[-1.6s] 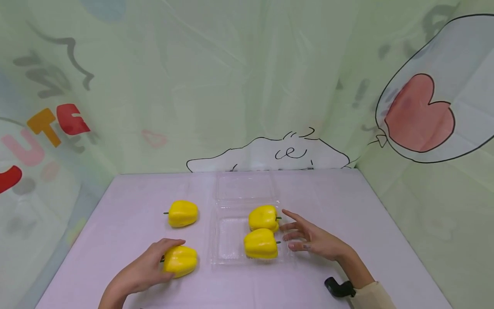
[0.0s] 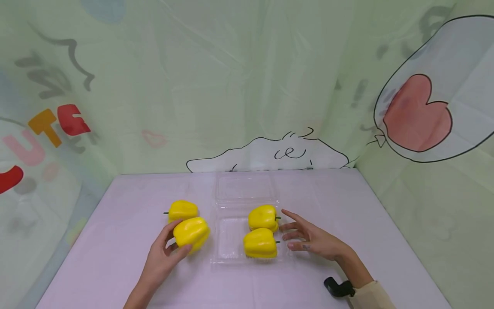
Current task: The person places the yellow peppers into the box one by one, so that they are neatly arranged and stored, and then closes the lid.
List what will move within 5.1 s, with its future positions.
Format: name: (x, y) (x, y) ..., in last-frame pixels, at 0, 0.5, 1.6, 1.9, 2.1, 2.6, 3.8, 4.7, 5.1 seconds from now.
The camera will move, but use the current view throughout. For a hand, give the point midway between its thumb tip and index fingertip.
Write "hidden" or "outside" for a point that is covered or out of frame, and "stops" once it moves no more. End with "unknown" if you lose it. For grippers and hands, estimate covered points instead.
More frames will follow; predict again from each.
yellow bell pepper: (191, 233) (212, 234) (229, 239) stops
left hand: (200, 231) (220, 231) (239, 235) (239, 236) (238, 236) (238, 237) (236, 239) (239, 237) (240, 237)

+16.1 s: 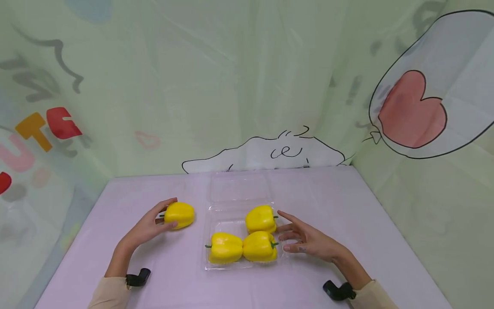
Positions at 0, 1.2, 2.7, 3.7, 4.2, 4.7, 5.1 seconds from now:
yellow bell pepper: (180, 215) (179, 216) (211, 215) (224, 216) stops
left hand: (189, 210) (189, 212) (220, 213) (233, 215) stops

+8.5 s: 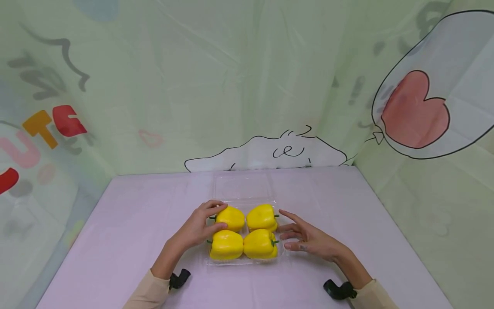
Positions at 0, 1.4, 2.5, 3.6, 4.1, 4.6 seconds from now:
left hand: (239, 216) (239, 215) (219, 191) (222, 193) (222, 191) (222, 189)

